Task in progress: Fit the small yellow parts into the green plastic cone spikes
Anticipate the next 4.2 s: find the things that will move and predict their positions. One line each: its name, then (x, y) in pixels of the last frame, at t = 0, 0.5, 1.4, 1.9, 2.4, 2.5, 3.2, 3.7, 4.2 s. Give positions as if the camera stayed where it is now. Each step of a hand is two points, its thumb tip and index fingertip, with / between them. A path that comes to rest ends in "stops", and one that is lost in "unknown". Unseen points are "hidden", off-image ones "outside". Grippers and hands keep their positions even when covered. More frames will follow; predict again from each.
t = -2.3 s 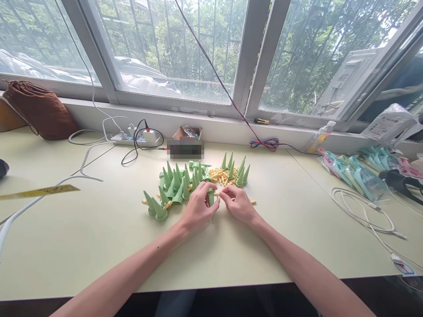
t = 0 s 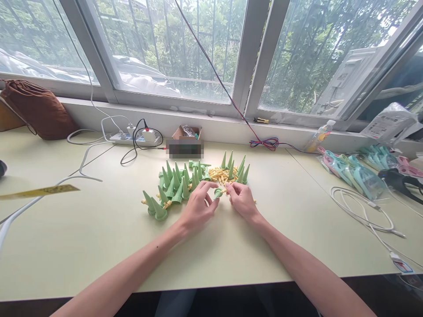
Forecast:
green plastic cone spike: (217, 193) (216, 193) (216, 194) (215, 192) (214, 192) (214, 192) (212, 191) (209, 192) (199, 191)
left hand: (219, 198)/(221, 192) (219, 195)/(219, 195) (218, 196)/(219, 195) (218, 195)/(220, 195) (218, 188)/(215, 193) (219, 187)/(214, 193) (215, 189)/(213, 192) (212, 187)/(212, 192) (207, 183)/(209, 187)

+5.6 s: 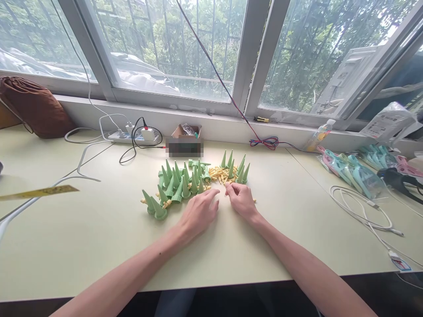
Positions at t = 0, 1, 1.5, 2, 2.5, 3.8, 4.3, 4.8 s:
green plastic cone spike: (240, 176) (240, 176) (240, 176) (240, 176) (240, 177) (216, 195) stops
left hand: (217, 200)/(221, 195) (211, 197)/(213, 198) (223, 206)/(226, 210) (225, 205)/(213, 218) (223, 202)/(215, 217) (218, 203)/(221, 190) (220, 199)/(219, 192) (218, 196)/(215, 201)
right hand: (225, 183)/(227, 197) (225, 183)/(226, 198) (232, 179)/(232, 189) (240, 173)/(242, 172) (238, 174)/(239, 176) (218, 196)/(215, 194) (237, 180)/(233, 175) (228, 188)/(225, 181)

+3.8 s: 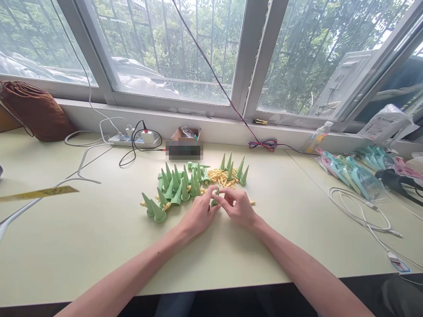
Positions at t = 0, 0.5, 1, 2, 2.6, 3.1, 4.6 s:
left hand: (218, 205)/(221, 192) (219, 201)/(219, 194) (218, 198)/(214, 204) (218, 199)/(215, 204) (219, 198)/(216, 204) (219, 191)/(214, 199) (219, 191)/(210, 197)
right hand: (218, 198)/(215, 196) (237, 183)/(233, 177) (228, 190)/(224, 183) (224, 194)/(219, 188) (222, 193)/(217, 191) (224, 188)/(221, 191) (224, 187)/(222, 190)

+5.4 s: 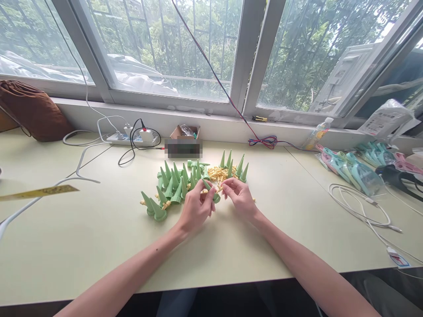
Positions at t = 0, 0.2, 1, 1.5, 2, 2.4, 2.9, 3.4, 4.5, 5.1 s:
left hand: (217, 189)/(213, 192) (216, 189)/(214, 192) (218, 191)/(213, 195) (217, 191)/(214, 194) (218, 198)/(217, 197) (217, 200)/(218, 201) (217, 202)/(221, 205) (218, 196)/(216, 195) (219, 196)/(218, 193) (217, 195)/(222, 188)
right hand: (222, 185)/(222, 188) (222, 185)/(222, 189) (221, 186)/(225, 196) (219, 190)/(217, 189) (220, 191)/(219, 191) (219, 194)/(218, 194) (221, 196)/(220, 194) (219, 190)/(219, 195) (224, 183)/(230, 196) (224, 183)/(230, 197)

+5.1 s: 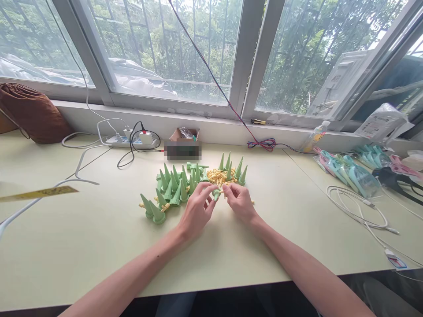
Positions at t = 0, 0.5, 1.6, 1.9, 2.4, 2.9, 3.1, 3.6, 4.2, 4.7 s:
left hand: (216, 198)/(221, 191) (221, 195)/(217, 198) (214, 184)/(219, 206) (220, 190)/(222, 201) (224, 200)/(223, 195) (219, 197)/(221, 189) (218, 190)/(217, 195) (217, 187)/(218, 204) (213, 186)/(214, 196) (216, 187)/(217, 213)

